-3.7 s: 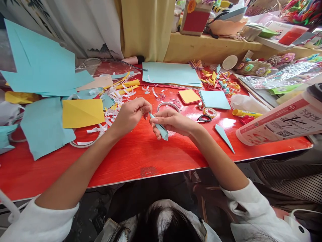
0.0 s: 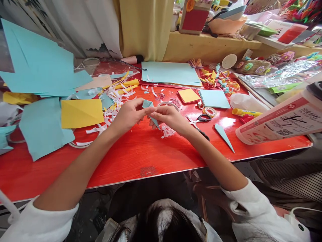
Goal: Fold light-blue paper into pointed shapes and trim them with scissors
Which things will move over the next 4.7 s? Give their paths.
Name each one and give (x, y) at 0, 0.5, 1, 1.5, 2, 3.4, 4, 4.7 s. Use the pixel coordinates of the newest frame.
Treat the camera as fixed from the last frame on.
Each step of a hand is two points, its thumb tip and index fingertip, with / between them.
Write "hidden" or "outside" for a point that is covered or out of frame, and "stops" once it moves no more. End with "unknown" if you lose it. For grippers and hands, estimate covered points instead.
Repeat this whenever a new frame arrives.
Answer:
folded light-blue paper cone: (150, 112) (145, 111) (144, 110) (143, 110) (142, 109) (189, 82) (174, 84) (170, 86)
thin white tape roll: (168, 107) (168, 107) (168, 107) (168, 107) (168, 107) (168, 107) (167, 97) (168, 96)
left hand: (156, 108)/(149, 110) (150, 108)/(145, 112) (148, 106)/(144, 110) (147, 105)/(143, 109) (145, 103)/(142, 107) (150, 109)/(152, 107) (161, 98)/(162, 101) (160, 94)/(161, 93)
right hand: (149, 113)/(149, 120) (145, 123)/(149, 126) (149, 124)/(146, 123) (149, 125)/(146, 124) (153, 129)/(143, 117) (185, 83)/(182, 87) (170, 88)/(170, 95) (167, 91)/(167, 98)

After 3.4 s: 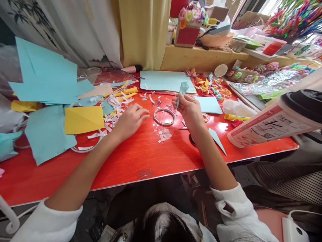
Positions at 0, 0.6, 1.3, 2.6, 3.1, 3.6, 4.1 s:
folded light-blue paper cone: (182, 92) (168, 94) (165, 96) (158, 97) (156, 97) (156, 98) (154, 100)
thin white tape roll: (164, 117) (161, 107) (161, 106) (155, 125) (161, 126) (148, 125) (147, 126)
left hand: (148, 115)/(149, 113) (157, 106)/(158, 108) (156, 102)/(157, 101) (158, 99)/(155, 88) (159, 103)/(154, 87) (159, 98)/(149, 85) (159, 100)/(150, 90)
right hand: (178, 93)/(176, 96) (164, 97)/(165, 103) (162, 100)/(162, 105) (158, 106)/(155, 111) (157, 109)/(155, 112) stops

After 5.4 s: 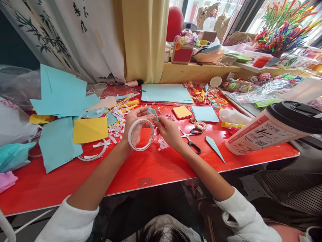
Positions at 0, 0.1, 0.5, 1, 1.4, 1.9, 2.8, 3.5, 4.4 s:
folded light-blue paper cone: (152, 114) (152, 114) (152, 114) (152, 114) (152, 116) (154, 114) (150, 117) (158, 110) (160, 117)
thin white tape roll: (141, 135) (141, 135) (140, 136) (140, 136) (139, 137) (145, 138) (142, 141) (146, 136) (158, 142)
left hand: (156, 115)/(151, 108) (156, 115)/(151, 109) (155, 115)/(152, 110) (155, 114)/(152, 111) (157, 113)/(155, 115) (158, 114)/(157, 114) (155, 111)/(152, 119) (161, 114)/(161, 115) (156, 111)/(157, 114)
right hand: (156, 121)/(155, 126) (156, 121)/(155, 126) (155, 121)/(155, 127) (155, 122)/(155, 127) (154, 123)/(156, 129) (156, 121)/(156, 126) (151, 123)/(154, 130) (159, 116)/(157, 119) (162, 112)/(161, 114)

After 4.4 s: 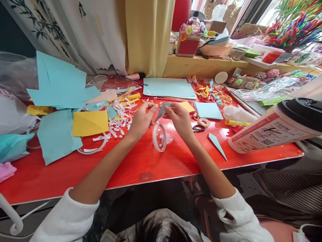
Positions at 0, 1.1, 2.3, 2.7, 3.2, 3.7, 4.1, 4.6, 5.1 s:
folded light-blue paper cone: (163, 111) (168, 107) (168, 109) (168, 108) (170, 107) (173, 105) (172, 105) (169, 101) (179, 93)
thin white tape roll: (159, 137) (154, 139) (154, 140) (155, 140) (157, 139) (165, 140) (166, 141) (166, 134) (162, 129)
left hand: (159, 105)/(159, 109) (173, 118)/(169, 123) (172, 119)/(166, 127) (171, 119)/(165, 126) (171, 119)/(168, 124) (172, 118)/(171, 121) (171, 119)/(170, 123) (174, 117)/(166, 122) (172, 114)/(170, 114)
right hand: (165, 106)/(164, 108) (171, 105)/(168, 105) (166, 105)/(166, 115) (167, 105)/(167, 115) (169, 103)/(167, 111) (173, 102)/(170, 107) (173, 101)/(169, 107) (170, 100)/(164, 106) (180, 95)/(169, 93)

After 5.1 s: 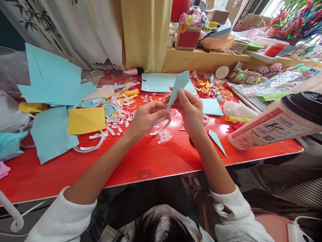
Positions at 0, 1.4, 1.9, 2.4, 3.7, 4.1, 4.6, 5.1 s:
folded light-blue paper cone: (178, 88) (169, 79) (176, 86) (181, 94) (176, 97) (160, 87) (157, 112) (166, 111)
thin white tape roll: (160, 126) (156, 125) (157, 129) (158, 133) (156, 137) (153, 131) (151, 128) (156, 134)
black-handled scissors: (190, 136) (186, 132) (199, 131) (200, 141) (188, 135) (187, 137) (190, 127) (174, 108)
left hand: (171, 110)/(169, 111) (163, 103)/(167, 98) (169, 113)/(173, 102) (167, 118)/(178, 109) (166, 121)/(179, 109) (164, 112)/(170, 97) (166, 104)/(159, 107) (164, 103)/(165, 103)
right hand: (179, 90)/(168, 89) (190, 134)/(183, 127) (206, 141)/(188, 126) (204, 152)/(187, 143) (186, 145)/(181, 136) (184, 150)/(181, 126) (185, 133)/(183, 114) (167, 114)/(170, 106)

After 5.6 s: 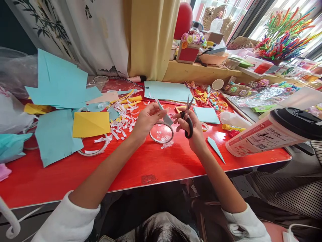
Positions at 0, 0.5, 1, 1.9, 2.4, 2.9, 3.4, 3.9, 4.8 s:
folded light-blue paper cone: (166, 116) (162, 114) (166, 113) (167, 110) (151, 106) (155, 111) (155, 113) stops
thin white tape roll: (162, 132) (157, 140) (157, 148) stops
black-handled scissors: (187, 119) (177, 125) (178, 126) (198, 117) (178, 129) stops
left hand: (170, 110)/(164, 113) (167, 109)/(169, 107) (168, 110)/(171, 107) (168, 110)/(164, 103) (163, 105)/(152, 100) (163, 108)/(161, 111) (163, 111)/(161, 113) stops
right hand: (178, 119)/(178, 110) (170, 127)/(166, 119) (172, 127)/(166, 120) (184, 121)/(188, 114) (172, 132)/(168, 125) (175, 130)/(168, 124) (174, 131)/(166, 125) (175, 130)/(167, 124) (171, 132)/(171, 130)

